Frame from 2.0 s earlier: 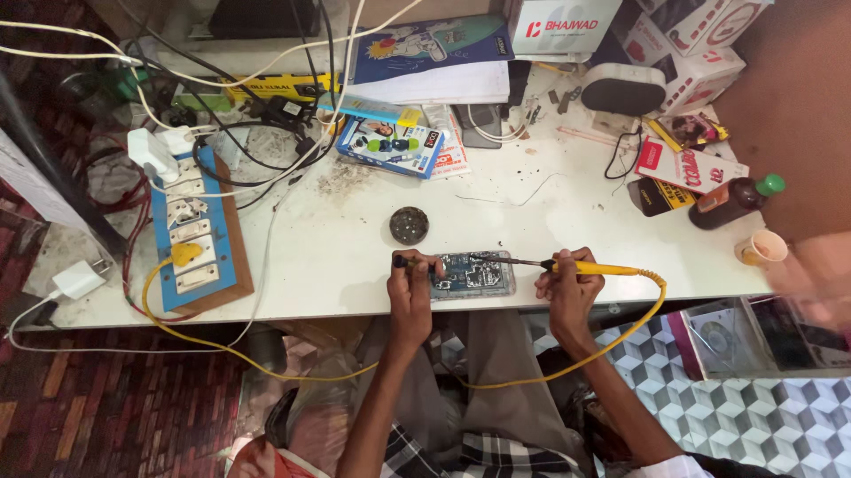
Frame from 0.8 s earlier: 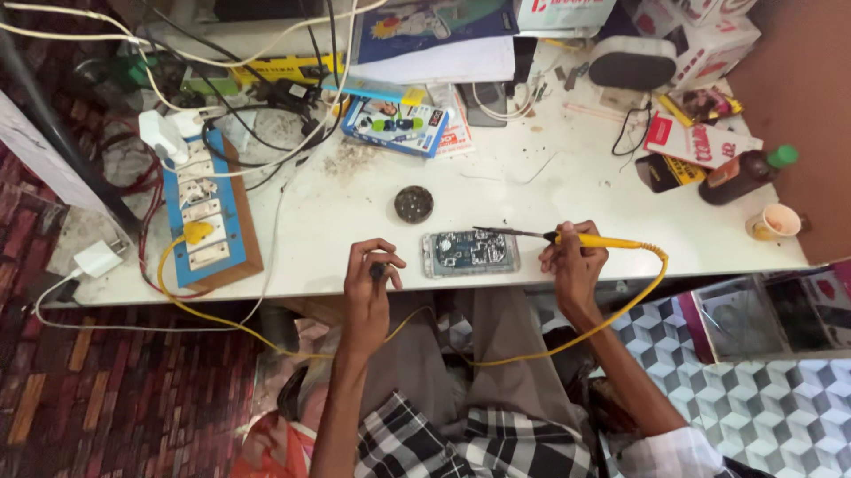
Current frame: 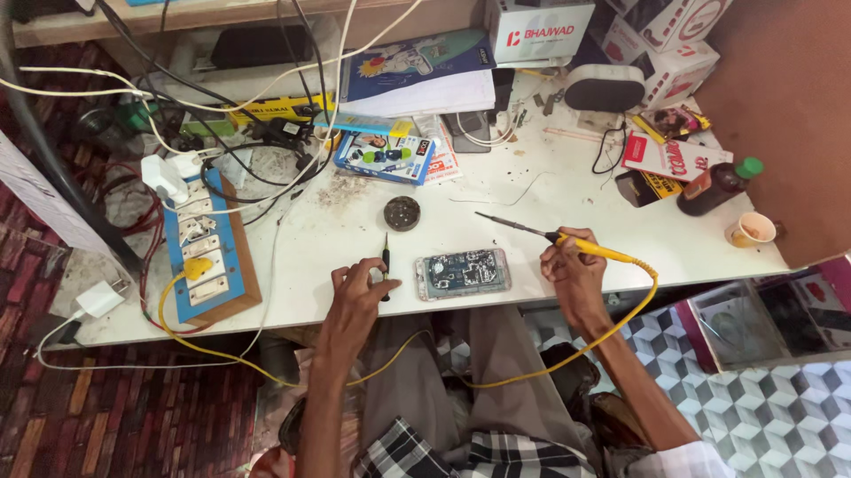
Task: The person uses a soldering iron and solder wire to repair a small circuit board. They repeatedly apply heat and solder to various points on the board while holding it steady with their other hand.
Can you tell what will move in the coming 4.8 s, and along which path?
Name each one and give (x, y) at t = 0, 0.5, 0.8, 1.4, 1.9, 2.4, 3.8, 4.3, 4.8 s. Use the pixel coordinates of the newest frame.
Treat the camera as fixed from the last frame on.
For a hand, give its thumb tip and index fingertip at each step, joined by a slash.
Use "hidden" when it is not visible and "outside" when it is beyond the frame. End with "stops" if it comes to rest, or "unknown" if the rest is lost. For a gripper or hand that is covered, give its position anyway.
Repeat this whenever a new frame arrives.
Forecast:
yellow soldering iron: (560, 239) (613, 226) (609, 241) (618, 240) (613, 235) (601, 244) (565, 248) (565, 247) (549, 255)
black and green screwdriver: (386, 266) (313, 234) stops
thin solder wire: (508, 204) (508, 204) (508, 204) (455, 241) (322, 281) hidden (386, 291) (381, 293) (322, 327)
left hand: (374, 293)/(397, 281) (377, 289)/(401, 250) (475, 223)/(480, 201) (424, 256)/(420, 250) (256, 367)/(245, 367) (317, 360)/(301, 358) (378, 346)/(356, 344) (400, 321)/(396, 323) (350, 310)/(339, 326)
right hand: (567, 238)/(563, 233) (607, 230)/(620, 222) (607, 247)/(613, 239) (616, 245)/(626, 233) (608, 240)/(619, 228) (596, 249)/(610, 237) (571, 251)/(566, 242) (567, 248)/(565, 239) (551, 263)/(554, 249)

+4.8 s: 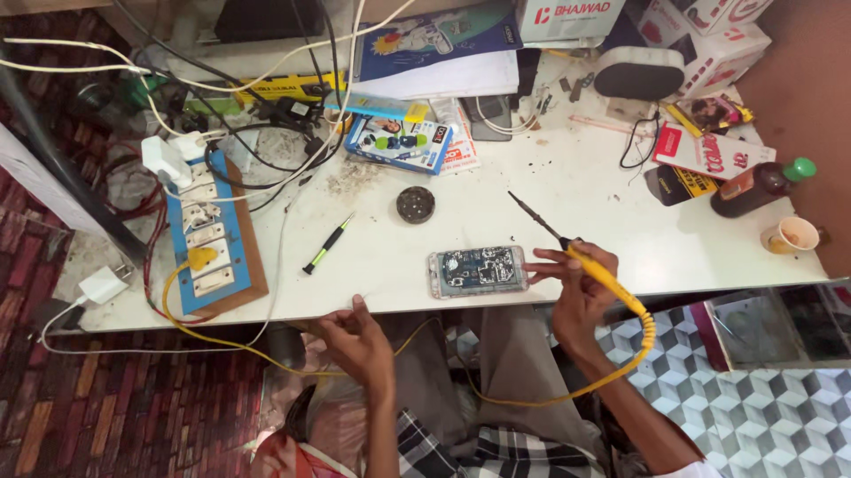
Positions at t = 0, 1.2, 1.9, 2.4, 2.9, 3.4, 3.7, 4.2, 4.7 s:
yellow soldering iron: (572, 251) (559, 267) (563, 264) (569, 271) (581, 274) (557, 285) (557, 313) (544, 333) (579, 359)
thin solder wire: (332, 315) (408, 268) (384, 272) (382, 244) (405, 245) (463, 307) (472, 325) (480, 349) (481, 355)
left hand: (361, 299)/(350, 314) (427, 264)/(434, 251) (421, 266)/(430, 246) (413, 261)/(421, 251) (424, 257)/(433, 253) (453, 346)/(456, 315) (454, 351)/(454, 327) (454, 382)/(466, 352) (488, 413)/(498, 383)
right hand: (573, 260)/(577, 245) (545, 276)/(555, 265) (553, 273)/(561, 263) (560, 277)/(567, 266) (573, 278)/(579, 268) (546, 296)/(554, 281) (539, 334)/(561, 312) (519, 341)/(548, 331) (548, 345)/(587, 354)

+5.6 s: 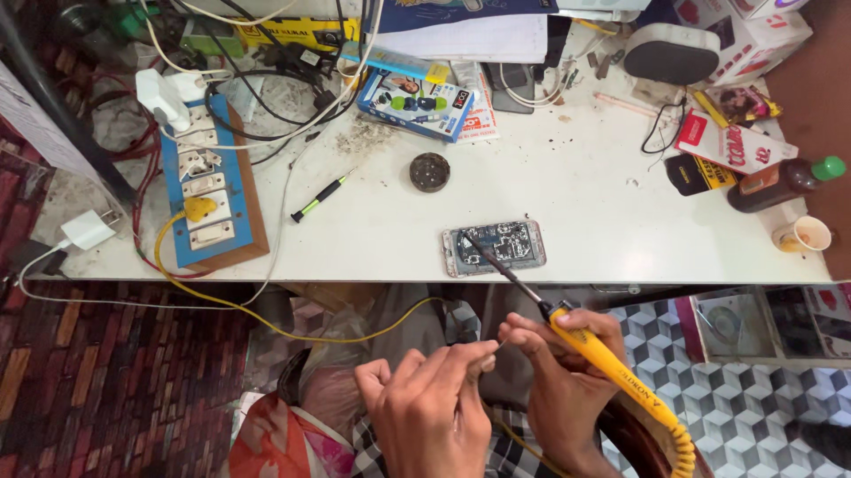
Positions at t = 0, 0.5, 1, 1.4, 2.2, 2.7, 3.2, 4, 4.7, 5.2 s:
yellow soldering iron: (561, 324) (607, 331) (595, 343) (640, 289) (664, 273) (568, 215) (570, 220) (503, 215) (508, 207) (504, 201)
thin solder wire: (497, 347) (505, 327) (495, 344) (460, 281) (471, 242) hidden hidden hidden hidden hidden
small round flux tin: (429, 171) (429, 171) (429, 171) (429, 171) (429, 171) (429, 171) (429, 171) (453, 178) (449, 175) (442, 177)
left hand: (475, 357)/(486, 346) (574, 439)/(511, 364) (425, 333)/(454, 337) (434, 284)/(452, 271) (488, 228)/(506, 233) (376, 174)/(384, 188) (449, 202)/(402, 155) (457, 199)/(432, 160) (455, 201)/(430, 161) (449, 201)/(433, 163)
right hand: (523, 331)/(565, 319) (560, 321)/(618, 330) (553, 349)/(603, 343) (656, 297)/(662, 290) (669, 285)/(682, 276) (563, 212)/(572, 207) (565, 218)/(572, 217) (489, 221)/(494, 209) (497, 199)/(497, 202) (488, 190)/(498, 202)

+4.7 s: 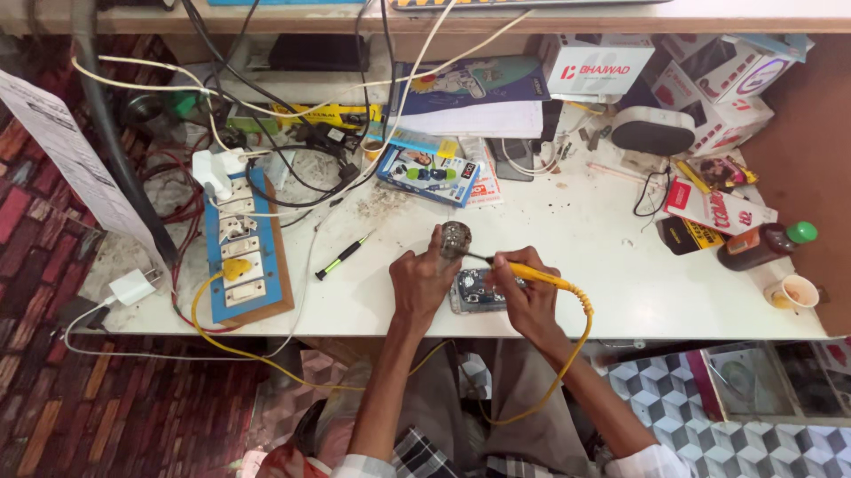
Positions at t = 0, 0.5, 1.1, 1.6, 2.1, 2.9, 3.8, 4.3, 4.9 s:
yellow soldering iron: (508, 267) (504, 262) (580, 260) (608, 311) (614, 333) (638, 324) (575, 385) (533, 399) (535, 353)
thin solder wire: hidden hidden hidden hidden hidden (354, 367) (519, 418) (415, 390) (490, 361)
left hand: (460, 261)/(438, 226) (455, 261)/(440, 227) (446, 245)/(407, 228) (389, 362)/(405, 363) (367, 291)/(379, 291) (403, 366)/(416, 362) (489, 442)/(501, 445) (499, 416)/(478, 378) (482, 362)/(479, 355)
right hand: (498, 259)/(498, 263) (489, 252)/(499, 262) (606, 254)/(580, 264) (637, 308)/(608, 308) (636, 332)/(611, 325) (650, 342)/(640, 311) (557, 383)/(575, 361) (512, 399)/(495, 382) (537, 358)/(535, 339)

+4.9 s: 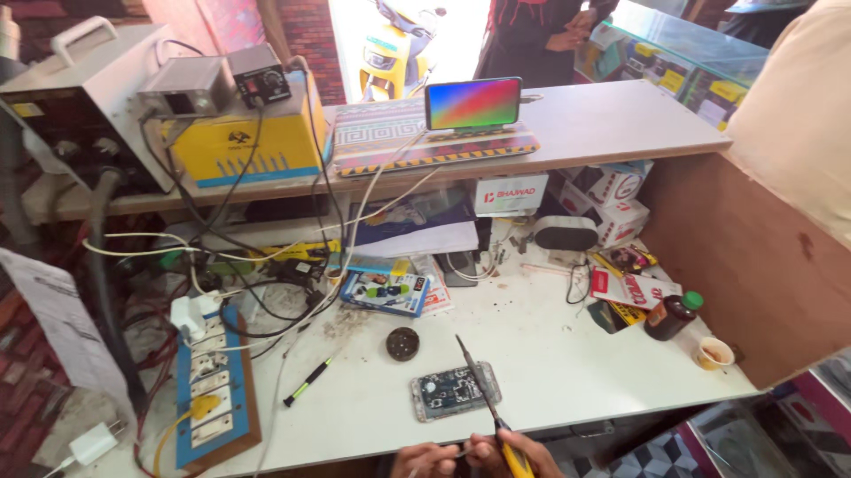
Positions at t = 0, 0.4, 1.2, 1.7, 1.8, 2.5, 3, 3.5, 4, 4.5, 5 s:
yellow soldering iron: (505, 438) (568, 392) (530, 380) (524, 373) (522, 373) (530, 371) (527, 371) (519, 373) (522, 376) (527, 377) (522, 374)
thin solder wire: (461, 454) (430, 437) (366, 403) (355, 404) (354, 404) (362, 385) (361, 391) (410, 387) (404, 395) (404, 392) (367, 400)
left hand: (452, 455)/(448, 448) (398, 392)/(396, 388) (416, 380)/(410, 377) (412, 377)/(406, 377) (409, 372)/(404, 375) (412, 376)/(406, 378) (419, 366)/(414, 368) (423, 378)/(421, 378) stops
right hand: (508, 444)/(503, 423) (561, 398)/(565, 380) (534, 373)/(525, 377) (529, 364)/(524, 376) (528, 360)/(524, 378) (538, 365)/(531, 374) (533, 367)/(525, 375) (522, 368)/(517, 375) (522, 365)/(519, 382) (528, 364)/(523, 381) (521, 363)/(518, 378)

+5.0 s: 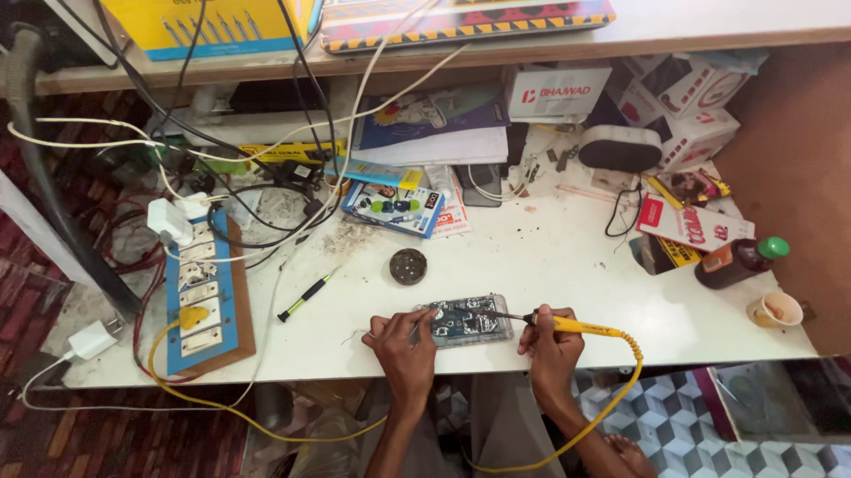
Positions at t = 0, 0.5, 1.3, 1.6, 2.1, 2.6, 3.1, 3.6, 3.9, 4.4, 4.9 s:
thin solder wire: (372, 332) (360, 326) (421, 330) (387, 339) (393, 342) (397, 351) (398, 356) (399, 365) (401, 359) (399, 358) (402, 366)

